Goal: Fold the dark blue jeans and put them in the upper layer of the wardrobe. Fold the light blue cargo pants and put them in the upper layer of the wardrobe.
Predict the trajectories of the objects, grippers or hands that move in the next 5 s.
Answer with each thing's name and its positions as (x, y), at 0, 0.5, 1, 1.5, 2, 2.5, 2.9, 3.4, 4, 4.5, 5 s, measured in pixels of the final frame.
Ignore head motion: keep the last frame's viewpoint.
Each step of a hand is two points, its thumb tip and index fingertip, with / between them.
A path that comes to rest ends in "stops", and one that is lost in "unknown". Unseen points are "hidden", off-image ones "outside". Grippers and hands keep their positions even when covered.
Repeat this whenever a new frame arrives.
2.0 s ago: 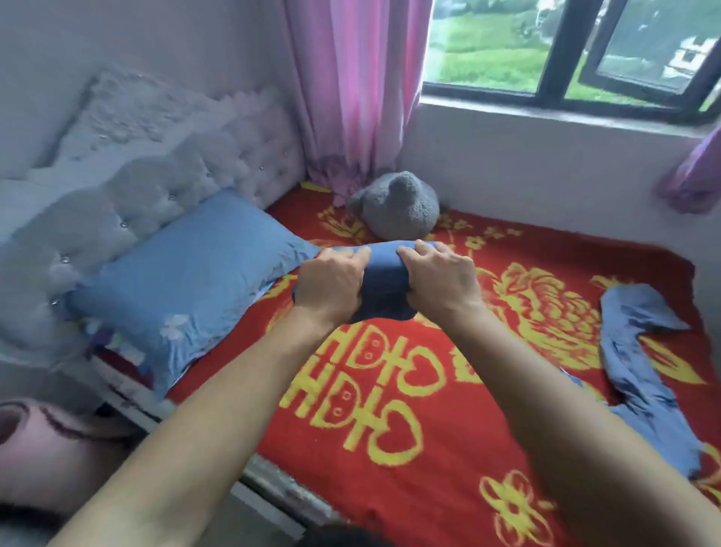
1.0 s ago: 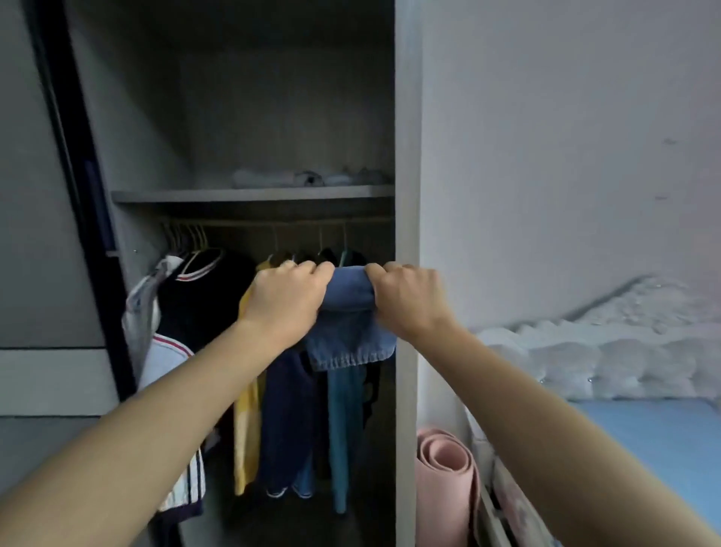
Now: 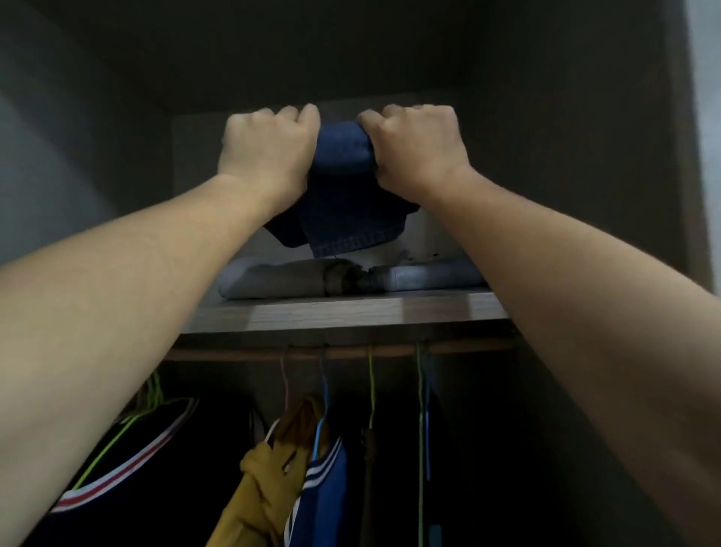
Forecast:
dark blue jeans: (341, 188) (403, 188) (415, 244) (415, 246) (415, 246) (415, 246) hidden hidden hidden hidden hidden
left hand: (295, 157)/(297, 124) (366, 175)/(370, 148) (385, 273)/(389, 257) (338, 208)/(331, 171) (214, 407)/(204, 322) unknown
right hand: (377, 150)/(372, 124) (421, 176)/(418, 148) (450, 265)/(436, 252) (435, 203)/(430, 160) (397, 459)/(429, 345) unknown

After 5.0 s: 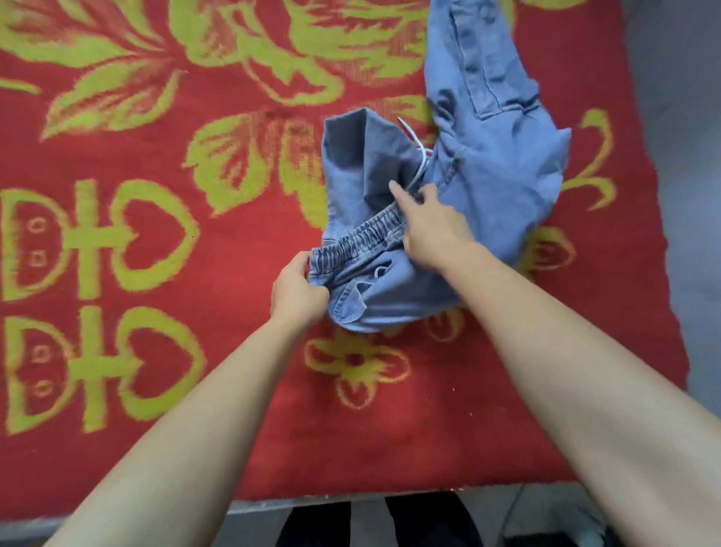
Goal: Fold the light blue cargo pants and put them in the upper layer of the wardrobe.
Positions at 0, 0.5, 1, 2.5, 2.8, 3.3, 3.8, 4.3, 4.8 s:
light blue cargo pants: (467, 186) (447, 212) (281, 169) outside outside outside outside hidden hidden
left hand: (315, 290)/(328, 260) (286, 317)/(304, 296) outside outside outside outside outside unknown
right hand: (416, 226)/(398, 183) (389, 244)/(387, 234) outside outside outside outside outside unknown

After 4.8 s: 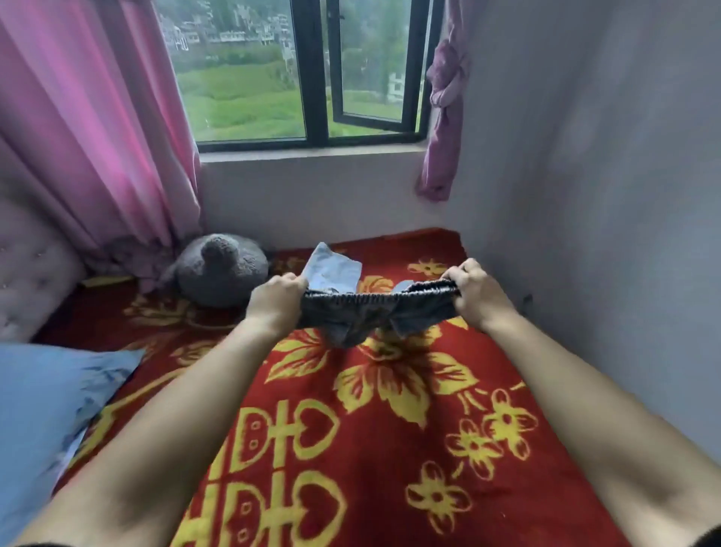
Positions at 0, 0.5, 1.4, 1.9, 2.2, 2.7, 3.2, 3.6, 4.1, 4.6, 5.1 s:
light blue cargo pants: (363, 311) (377, 404) (389, 496) (390, 507) (390, 521) (385, 514) (386, 520) (385, 523) (389, 517) (353, 492) (352, 497)
left hand: (292, 298)/(303, 288) (309, 511)/(319, 507) outside outside outside outside outside outside outside outside outside
right hand: (459, 294)/(445, 280) (465, 504)/(451, 492) outside outside outside (480, 545)/outside (464, 505)/(467, 507) (453, 498)/(461, 504) (477, 500)/(482, 507) (367, 462)/(373, 465) (311, 497)/(314, 492)

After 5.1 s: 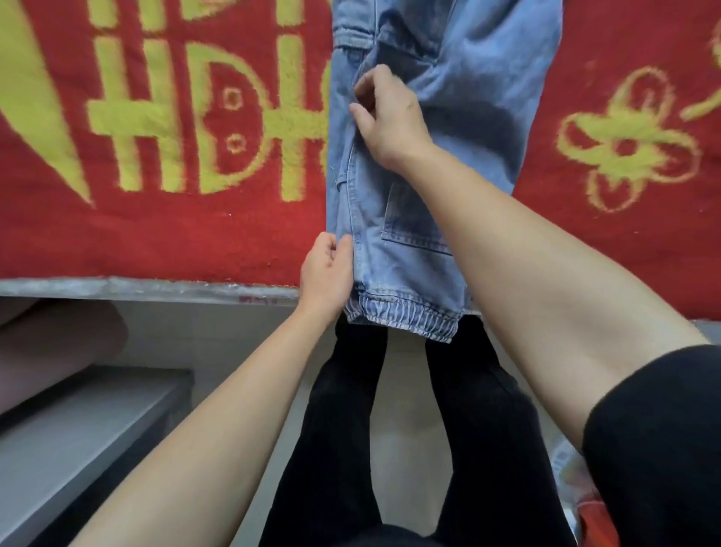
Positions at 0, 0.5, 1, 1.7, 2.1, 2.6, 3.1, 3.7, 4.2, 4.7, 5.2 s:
light blue cargo pants: (445, 118) (445, 105) (426, 43) (445, 22) (423, 69) (428, 33) outside (447, 11) outside outside (431, 64)
left hand: (345, 238)/(340, 258) (339, 232)/(331, 250) outside/(359, 17) outside outside/(326, 21) outside outside outside outside outside outside
right hand: (359, 103)/(365, 95) (347, 100)/(353, 96) outside outside outside outside outside outside outside outside outside

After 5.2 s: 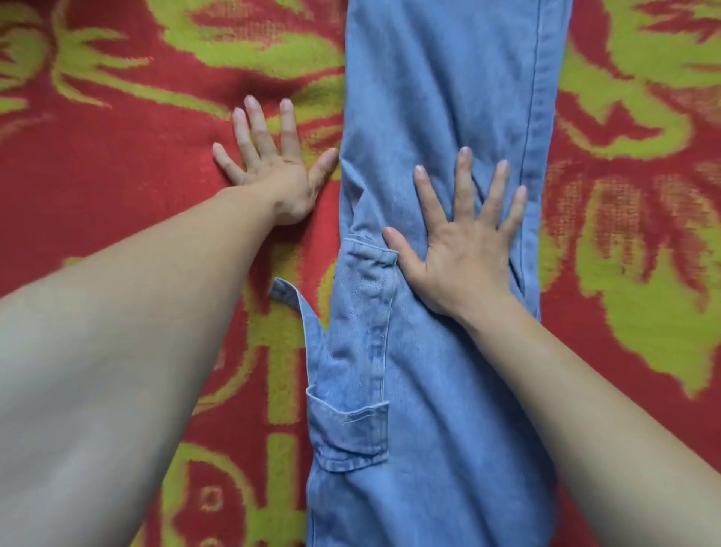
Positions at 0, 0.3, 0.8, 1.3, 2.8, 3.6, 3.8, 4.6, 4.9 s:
light blue cargo pants: (439, 327) (439, 327) (439, 327) (429, 383) outside (461, 498) (462, 538) outside outside
left hand: (333, 147)/(281, 103) (324, 174)/(305, 160) (381, 449)/(337, 384) outside outside outside outside outside outside
right hand: (393, 234)/(425, 175) (413, 239)/(440, 179) (460, 452)/(511, 392) outside outside outside outside outside outside

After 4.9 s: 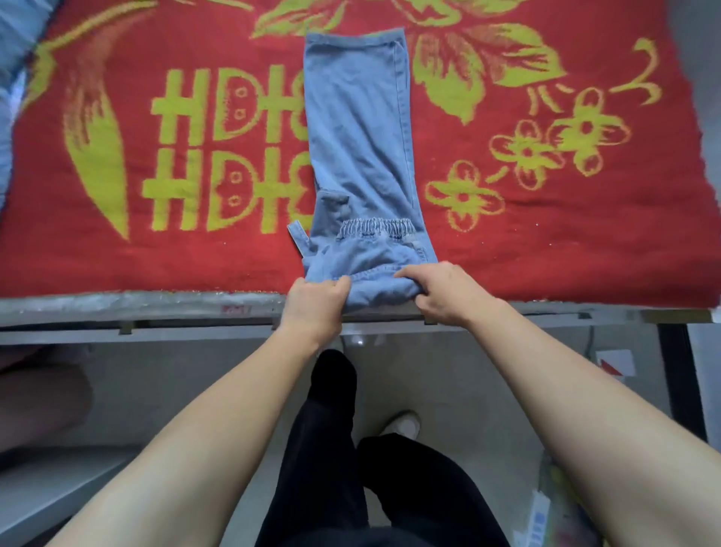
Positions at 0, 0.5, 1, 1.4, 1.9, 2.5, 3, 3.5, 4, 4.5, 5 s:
light blue cargo pants: (363, 175) (365, 177) (359, 168) (360, 167) (359, 159) (362, 151) (356, 186) (362, 197) (360, 214) (325, 160) outside
left hand: (324, 312)/(337, 293) (324, 274)/(330, 246) (318, 150)/(307, 159) (317, 147)/(304, 156) (316, 138)/(301, 141) (321, 104)/(323, 83) (302, 202)/(320, 201) (341, 168)/(332, 142) (332, 192)/(329, 183) (275, 161)/(280, 152) outside
right hand: (423, 296)/(396, 279) (434, 250)/(428, 233) (404, 156)/(406, 141) (401, 147)/(418, 138) (401, 136)/(417, 137) (393, 101)/(405, 98) (406, 205)/(401, 207) (379, 162)/(379, 139) (391, 188)/(373, 173) (368, 132)/(352, 121) outside

